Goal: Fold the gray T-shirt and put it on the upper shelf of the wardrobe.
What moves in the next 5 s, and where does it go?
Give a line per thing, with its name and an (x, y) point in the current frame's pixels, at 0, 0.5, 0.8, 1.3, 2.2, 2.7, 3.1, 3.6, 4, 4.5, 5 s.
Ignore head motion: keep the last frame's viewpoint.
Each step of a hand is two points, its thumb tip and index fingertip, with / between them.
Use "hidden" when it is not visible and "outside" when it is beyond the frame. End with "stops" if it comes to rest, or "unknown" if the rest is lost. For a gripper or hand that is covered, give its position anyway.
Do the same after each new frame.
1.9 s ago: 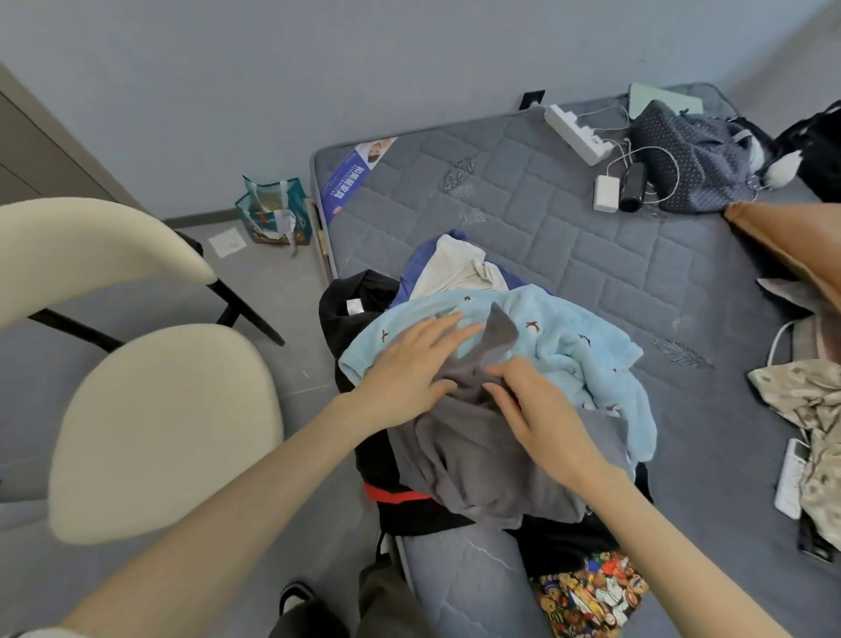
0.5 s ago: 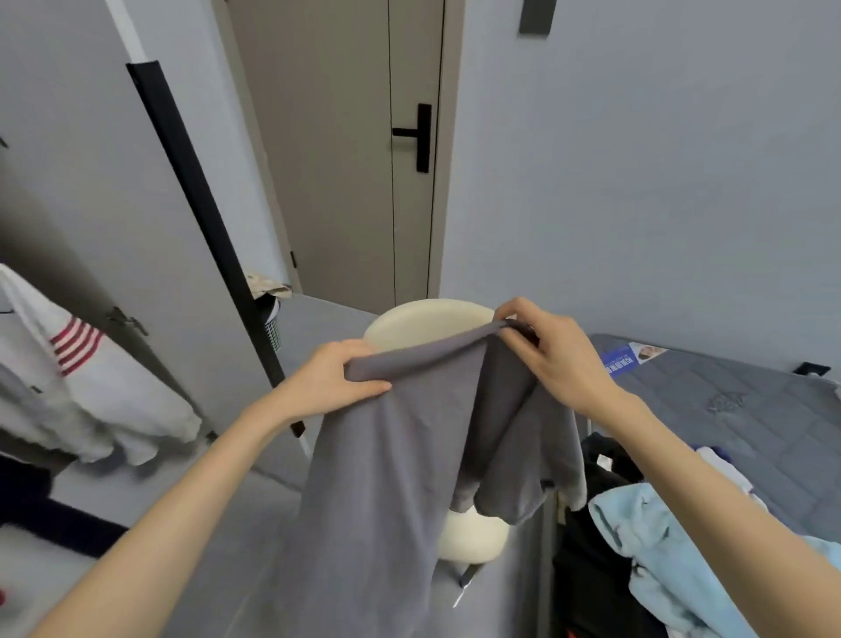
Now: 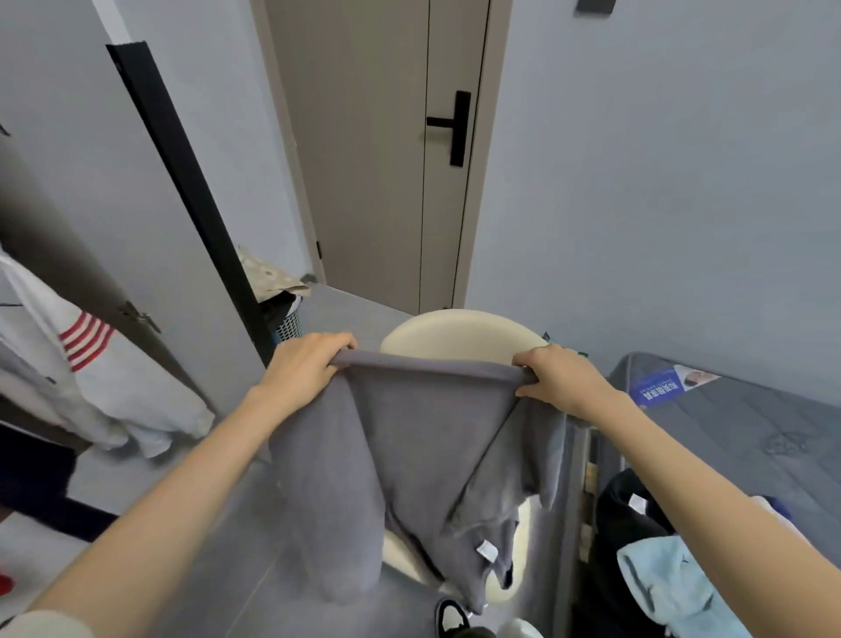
gray printed T-shirt: (420, 454) (456, 355) (453, 420) (445, 480) (445, 463) (445, 472) (442, 477) (450, 491) stops
left hand: (339, 356)/(352, 351) (353, 338)/(375, 319) (373, 433)/(389, 424) (385, 527)/(397, 522) (428, 507)/(412, 496) (456, 497)/(445, 480) (456, 543)/(454, 528) (481, 593)/(468, 571) (470, 538)/(466, 546) (467, 523)/(470, 523) (472, 528)/(469, 527)
right hand: (517, 387)/(529, 376) (534, 321)/(526, 320) (531, 445)/(521, 443) (545, 565)/(518, 555) (516, 492)/(515, 478) (520, 524)/(535, 528) (519, 526)/(545, 525) (572, 550)/(571, 551) (533, 521)/(542, 502) (535, 500)/(535, 503) (529, 501)/(531, 502)

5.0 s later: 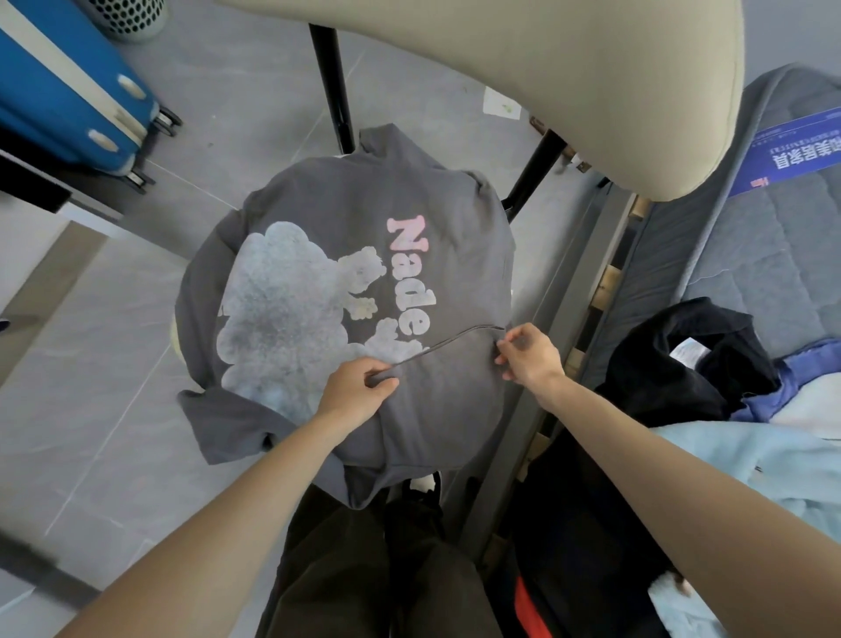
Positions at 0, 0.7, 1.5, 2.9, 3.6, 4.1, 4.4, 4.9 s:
gray printed T-shirt: (352, 313) (343, 309) (349, 292) (332, 299) (346, 328) (338, 294) (337, 299) (353, 330)
left hand: (393, 378)/(392, 371) (353, 263)/(358, 246) (368, 176)/(362, 141) (339, 187)/(326, 180) (336, 250)/(353, 237) (312, 184)/(323, 188) (330, 179)/(350, 162) (357, 280)/(374, 258)
right hand: (504, 338)/(507, 342) (479, 267)/(482, 250) (429, 212)/(427, 197) (427, 185)/(430, 180) (409, 222)/(430, 178) (419, 121)/(427, 124) (460, 190)/(470, 171) (512, 264)/(509, 255)

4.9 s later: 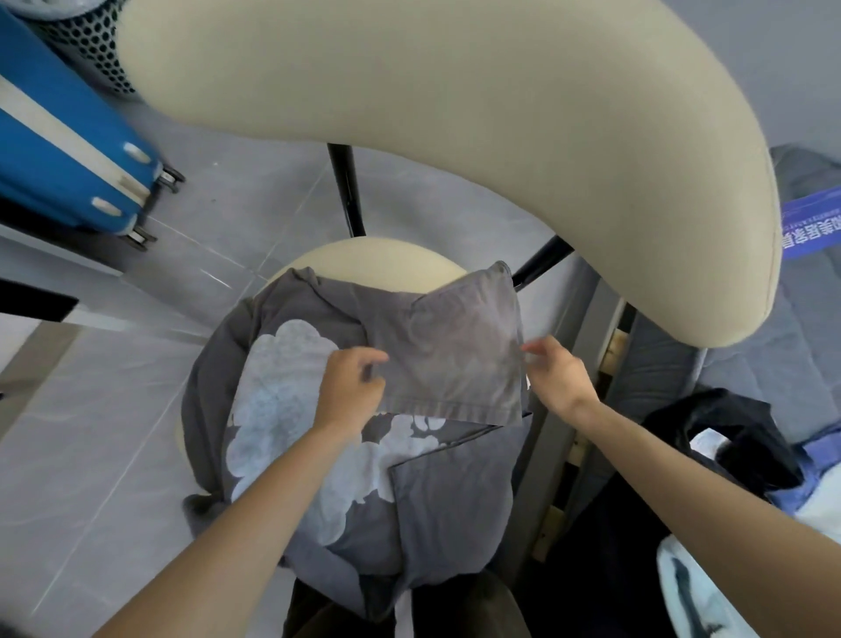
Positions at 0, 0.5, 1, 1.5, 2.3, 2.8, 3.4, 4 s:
gray printed T-shirt: (368, 431) (366, 421) (369, 402) (361, 409) (384, 408) (386, 407) (394, 412) (406, 417)
left hand: (371, 378)/(388, 356) (378, 298)/(362, 315) (343, 268)/(344, 263) (416, 339)/(423, 305) (470, 356)/(499, 331) (471, 354)/(491, 337) (471, 325)/(529, 295) (497, 311)/(525, 319)
right hand: (528, 357)/(524, 344) (482, 278)/(498, 283) (504, 261)/(509, 251) (503, 333)/(520, 315) (500, 412)/(507, 415) (513, 412)/(536, 412) (475, 421)/(507, 410) (501, 444)/(516, 441)

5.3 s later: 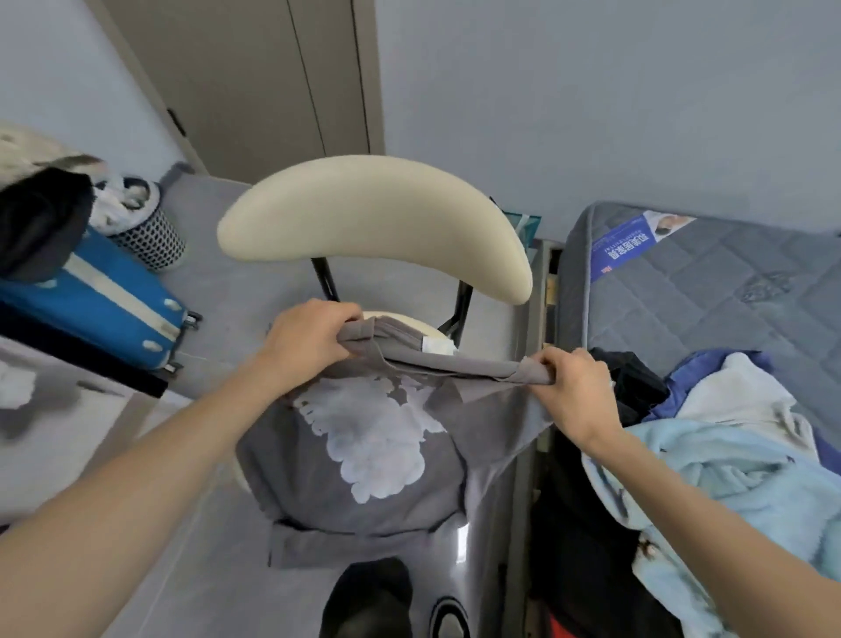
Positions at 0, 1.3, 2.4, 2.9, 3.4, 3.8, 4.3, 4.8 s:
gray printed T-shirt: (388, 441) outside (333, 387) (358, 434) (364, 435) (363, 440) (348, 443) (348, 437)
left hand: (358, 347)/(354, 332) outside (250, 324)/(257, 310) (290, 444)/(306, 418) (298, 459)/(295, 463) (270, 445)/(267, 456) (246, 403)/(249, 420) (235, 399)/(242, 409)
right hand: (534, 377)/(532, 372) (413, 527)/(544, 481) (385, 281)/(402, 278) (416, 404)/(422, 398) (412, 450)/(422, 463) (382, 440)/(382, 426) (331, 397)/(326, 375) (311, 371)/(322, 373)

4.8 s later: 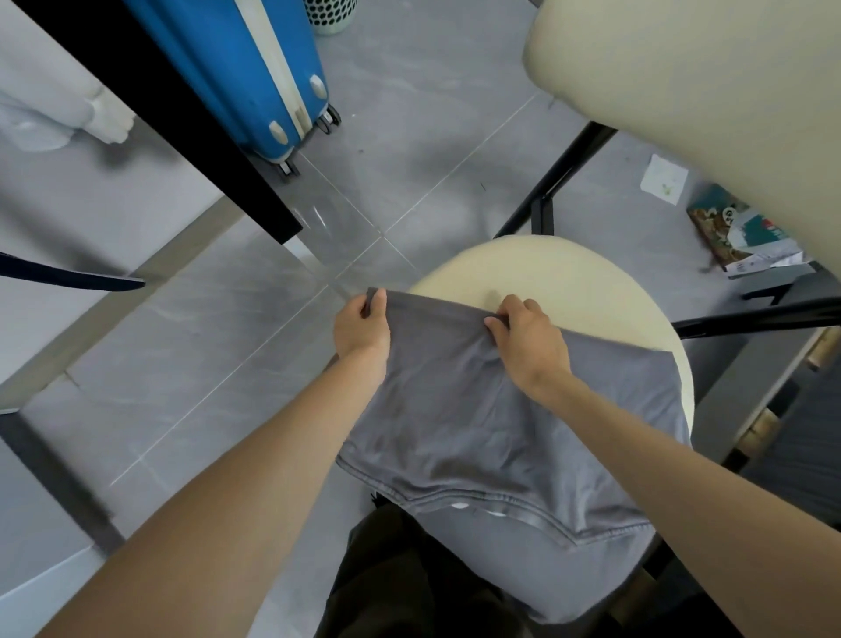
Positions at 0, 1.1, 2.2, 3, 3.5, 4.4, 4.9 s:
gray printed T-shirt: (506, 441) (518, 444) (543, 401) (552, 436) (534, 447) (524, 435) (520, 435)
left hand: (375, 289)/(380, 311) (559, 403)/(554, 349) (440, 230)/(458, 208) (433, 448)/(466, 397) (444, 519)/(460, 451) (424, 390)/(396, 341) (381, 401)/(338, 375)
right hand: (494, 313)/(503, 320) (687, 470)/(698, 451) (694, 286)/(694, 276) (683, 491)/(685, 476) (665, 563)/(659, 531) (531, 422)/(542, 373) (485, 360)/(498, 344)

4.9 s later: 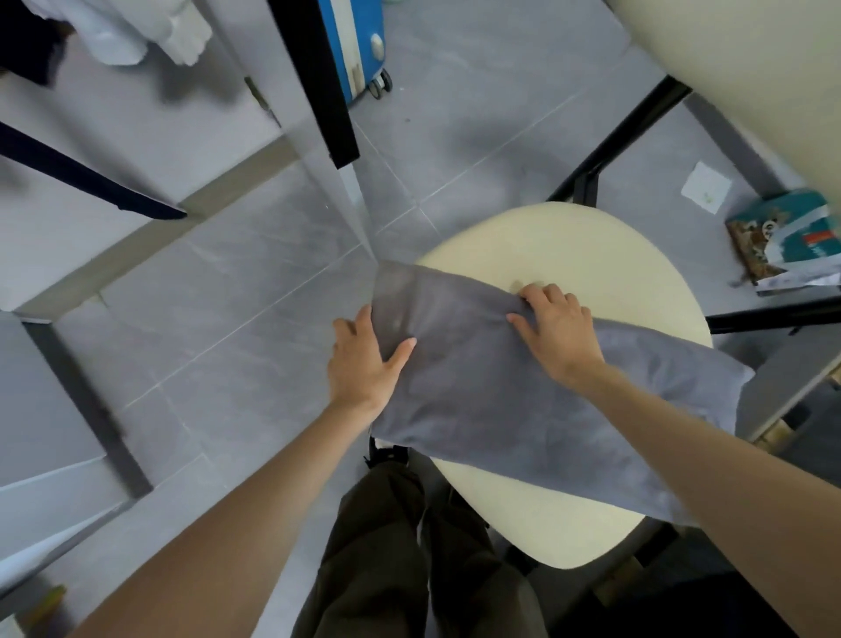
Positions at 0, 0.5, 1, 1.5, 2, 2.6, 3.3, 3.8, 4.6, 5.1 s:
gray printed T-shirt: (539, 388) (547, 372) (582, 378) (590, 380) (659, 319) (664, 356) (554, 407) (555, 412) (551, 402) (565, 489)
left hand: (409, 336)/(370, 309) (442, 249)/(440, 220) (515, 348)/(469, 344) (517, 334)/(496, 343) (553, 177)/(539, 169) (560, 332)/(536, 344) (486, 464)/(459, 460) (477, 426)/(475, 413) (454, 498)/(513, 459) (494, 456)/(488, 452)
right hand: (514, 313)/(528, 302) (590, 296)/(595, 303) (639, 329)/(643, 332) (632, 291)/(646, 305) outside (772, 390)/(800, 409) (597, 509)/(622, 510) (638, 479)/(622, 476) (565, 537)/(578, 476) (650, 532)/(653, 520)

